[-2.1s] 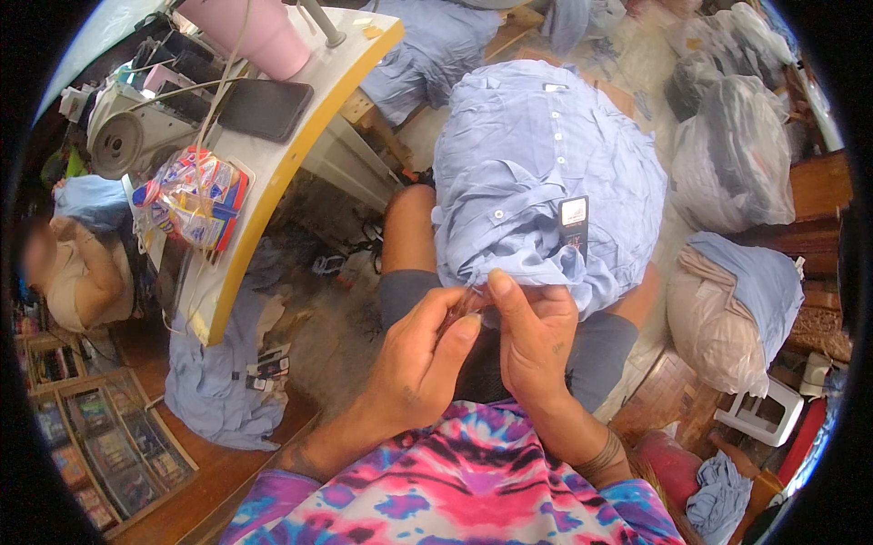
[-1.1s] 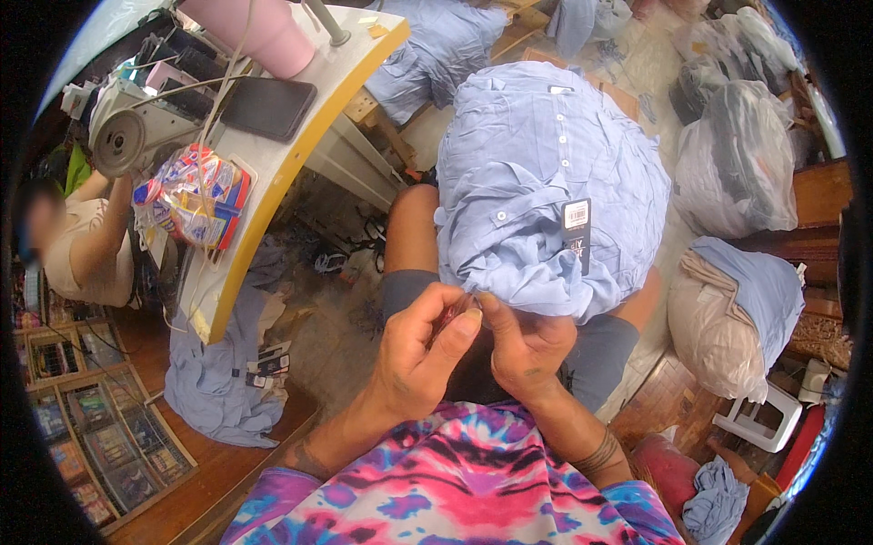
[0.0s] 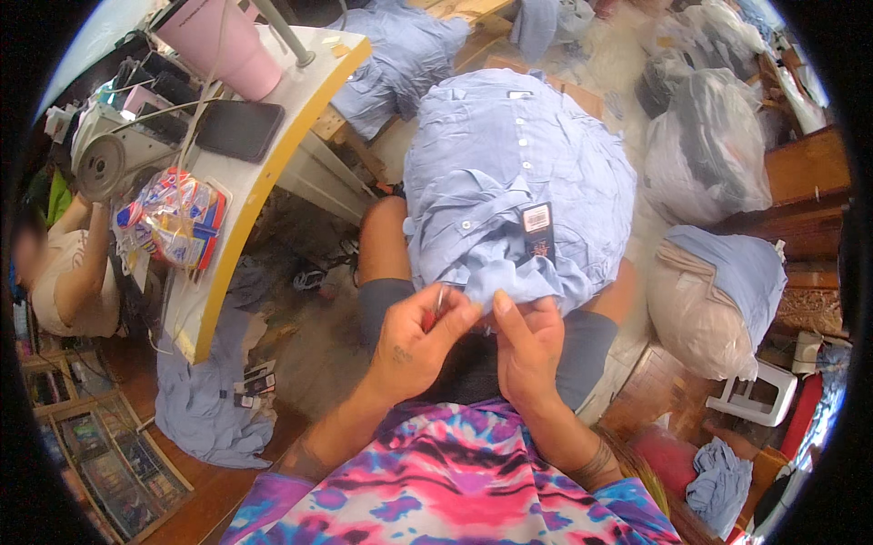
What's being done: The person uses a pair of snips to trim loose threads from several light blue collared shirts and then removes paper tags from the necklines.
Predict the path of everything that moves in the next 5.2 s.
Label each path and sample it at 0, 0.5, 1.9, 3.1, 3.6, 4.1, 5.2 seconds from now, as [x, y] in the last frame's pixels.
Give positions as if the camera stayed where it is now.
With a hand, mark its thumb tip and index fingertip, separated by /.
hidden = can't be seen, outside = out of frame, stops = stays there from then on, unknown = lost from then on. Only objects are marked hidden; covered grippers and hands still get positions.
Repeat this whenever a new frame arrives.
red-handled thread snips: [439, 300] [442, 207] [507, 293] [521, 340] [541, 331] [539, 326] [528, 315]
light blue collared shirt: [498, 259] [514, 284] [543, 245] [525, 251] stops
left hand: [474, 306]/[468, 316] [472, 215]/[453, 201] [543, 300]/[538, 285] [509, 324]/[544, 346] [525, 335]/[550, 355] [520, 323]/[545, 350] [513, 321]/[531, 344]
right hand: [502, 297]/[506, 275] [620, 314]/[616, 307] [567, 305]/[582, 306] [572, 303]/[545, 299] [569, 301]/[544, 301] [569, 299]/[544, 301] [544, 310]/[535, 286]

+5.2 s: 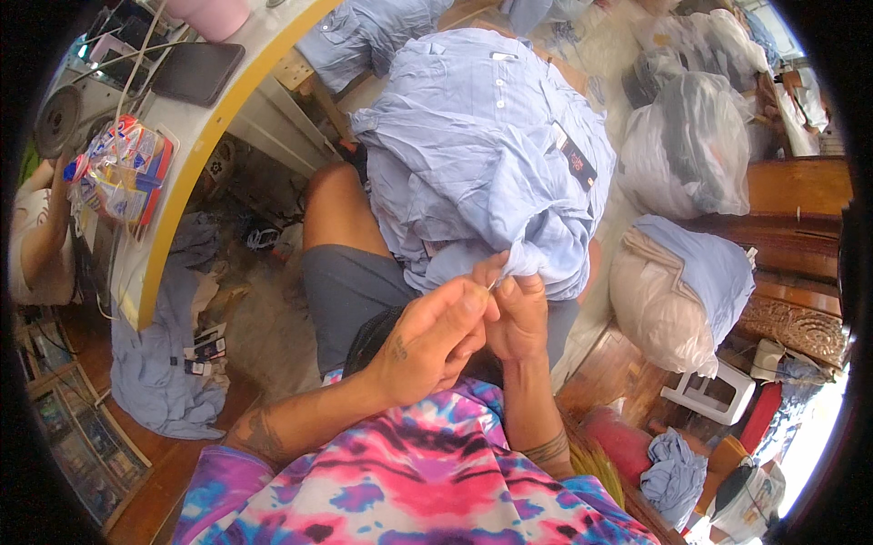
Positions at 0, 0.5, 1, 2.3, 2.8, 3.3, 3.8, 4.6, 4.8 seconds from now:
red-handled thread snips: [490, 287] [483, 293] [442, 260] [472, 274] [470, 262] [471, 248] [475, 249] [521, 288] [520, 282]
light blue collared shirt: [491, 211] [494, 213] [490, 214] [516, 215] [519, 213] [518, 210] [517, 211] [507, 209] [506, 208]
left hand: [473, 293]/[491, 320] [471, 284]/[484, 318] [431, 268]/[441, 292] [522, 278]/[516, 288] [517, 268]/[513, 287] [505, 256]/[498, 276] [511, 257]/[504, 274] [511, 302]/[521, 310] [512, 298]/[522, 311]
right hand: [508, 283]/[499, 256] [497, 290]/[500, 249] [496, 293]/[493, 250] [527, 305]/[534, 281] [530, 298]/[529, 276] [532, 294]/[526, 275] [532, 288]/[525, 272] [541, 273]/[537, 258] [537, 276]/[534, 257]

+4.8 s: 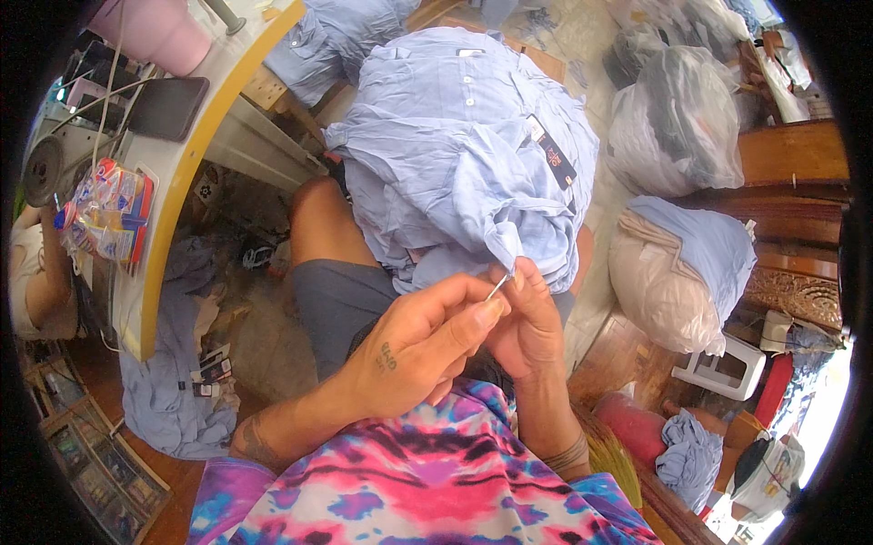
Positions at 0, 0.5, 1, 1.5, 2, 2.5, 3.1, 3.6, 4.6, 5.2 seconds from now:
red-handled thread snips: [495, 287] [490, 283] [480, 279] [465, 276] [459, 280] [404, 289] [376, 291] [402, 285] [430, 278] [417, 278]
light blue collared shirt: [477, 211] [474, 208] [470, 205] [463, 203] [460, 207] [448, 216] [426, 218] [435, 219] [434, 212] [430, 213]
left hand: [486, 306]/[501, 315] [480, 298]/[497, 309] [469, 292]/[489, 305] [454, 285]/[476, 302] [443, 286]/[462, 301] [413, 284]/[421, 270] [398, 285]/[403, 267] [422, 283]/[424, 275] [419, 303]/[439, 290] [408, 295]/[434, 286]
right hand: [517, 277]/[512, 259] [513, 271]/[503, 253] [501, 275]/[499, 255] [488, 272]/[486, 255] [478, 267]/[478, 249] [470, 279]/[477, 234] [430, 289]/[436, 272] [469, 287]/[456, 274] [464, 270]/[451, 259] [444, 279]/[441, 264]

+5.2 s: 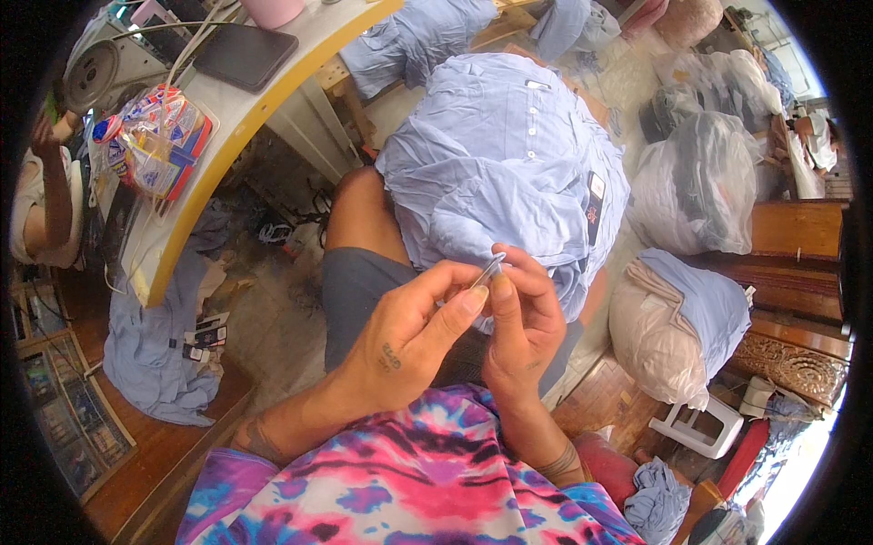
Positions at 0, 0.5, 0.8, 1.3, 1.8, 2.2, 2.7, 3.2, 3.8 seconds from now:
red-handled thread snips: [482, 278] [439, 268] [454, 257] [457, 249] [478, 282] [467, 297] [471, 337] [466, 334] [462, 330]
light blue collared shirt: [498, 222] [500, 223] [501, 221] [507, 223] [504, 220] [506, 231] [514, 246] stops
left hand: [476, 290]/[490, 288] [457, 270]/[463, 268] [487, 262]/[485, 261] [488, 260]/[491, 274] [480, 304]/[480, 275] [446, 322]/[472, 276] [455, 359]/[475, 323] [453, 353]/[471, 325] [445, 345]/[462, 322]
right hand: [500, 284]/[499, 270] [502, 282]/[493, 269] [511, 283]/[498, 272] [516, 293]/[502, 282] [525, 282]/[515, 269] [517, 297]/[500, 291] [514, 330]/[503, 326] [505, 330]/[495, 327] [500, 328]/[489, 325]

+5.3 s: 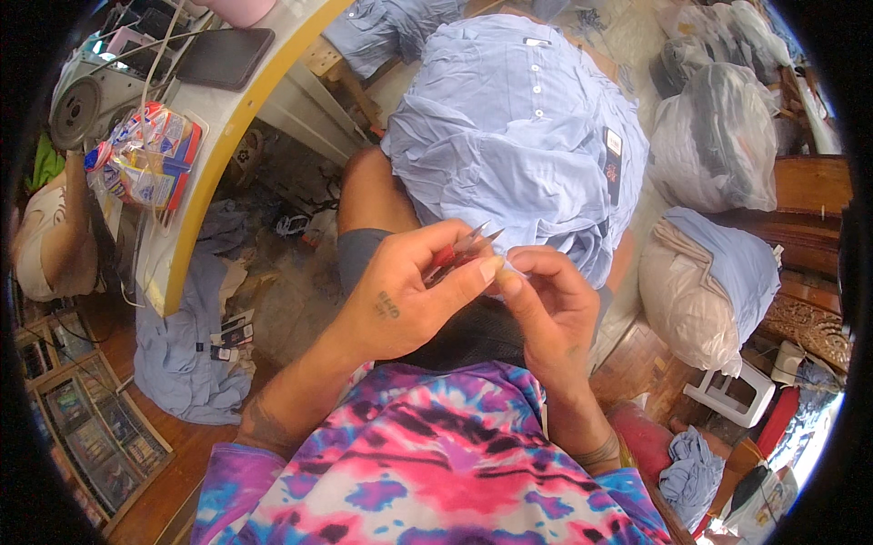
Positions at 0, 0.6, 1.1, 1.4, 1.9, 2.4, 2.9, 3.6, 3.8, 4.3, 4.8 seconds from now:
red-handled thread snips: [457, 255] [459, 258] [463, 264] [457, 278] [451, 275] [441, 271] [447, 277] [456, 260] [442, 250] [450, 218] [319, 164]
light blue collared shirt: [516, 193] [518, 196] [515, 199] [513, 202] [518, 203] [518, 201] [517, 201] [517, 193] [521, 192] [521, 179] [541, 210]
left hand: [493, 267]/[477, 277] [494, 258]/[490, 273] [458, 286]/[466, 253] [435, 304]/[454, 264] [430, 298]/[442, 268] [434, 296]/[436, 268] [437, 297]/[443, 275] [483, 276]/[480, 259] [482, 266]/[481, 253] [504, 244]/[492, 236] [372, 160]/[374, 174]
right hand: [506, 281]/[505, 266] [532, 266]/[517, 258] [519, 263]/[511, 258] [505, 270]/[502, 264] [498, 276]/[498, 266] [490, 277]/[491, 267] [482, 281]/[482, 273] [518, 246]/[504, 251] [532, 232]/[512, 245] [520, 245]/[506, 240] [575, 232]/[611, 203]

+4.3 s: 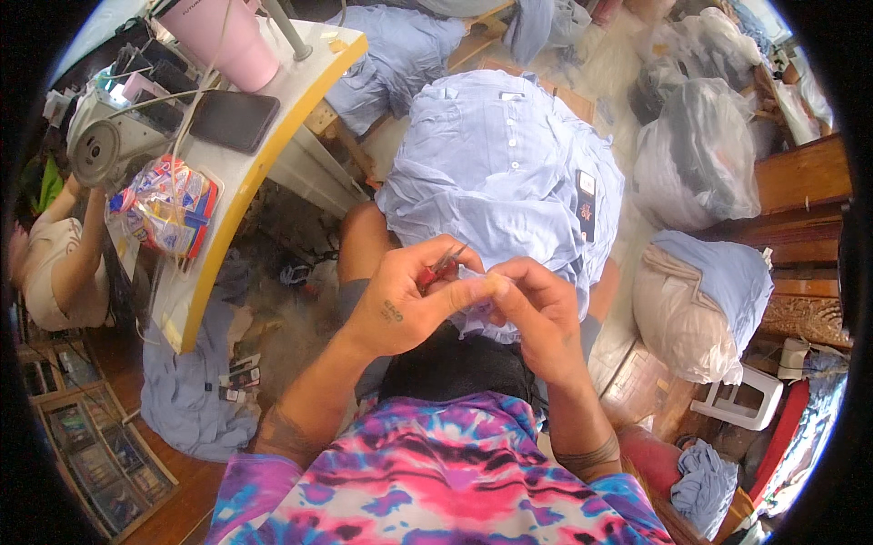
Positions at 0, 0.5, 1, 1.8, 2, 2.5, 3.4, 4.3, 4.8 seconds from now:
red-handled thread snips: [436, 268] [327, 229] [356, 138] [388, 63] [360, 21] [337, 110] [434, 237] [452, 187] [439, 256]
light blue collared shirt: [494, 232] [513, 256] [547, 202] [537, 122] [523, 126] [542, 141] [523, 167] [534, 187] [533, 190]
left hand: [483, 287]/[473, 281] [370, 225]/[372, 235] [441, 53]/[440, 72] [408, 46]/[411, 66] [381, 7]/[391, 25] [360, 104]/[365, 121] [457, 237]/[449, 227] [458, 197]/[454, 185] [467, 262]/[465, 263]
right hand: [495, 287]/[484, 284] [549, 271]/[581, 241] [649, 203]/[644, 187] [619, 212]/[617, 186] [623, 210]/[626, 205] [693, 133]/[687, 120] [547, 102]/[562, 117] [489, 258]/[472, 273] [509, 272]/[476, 286]

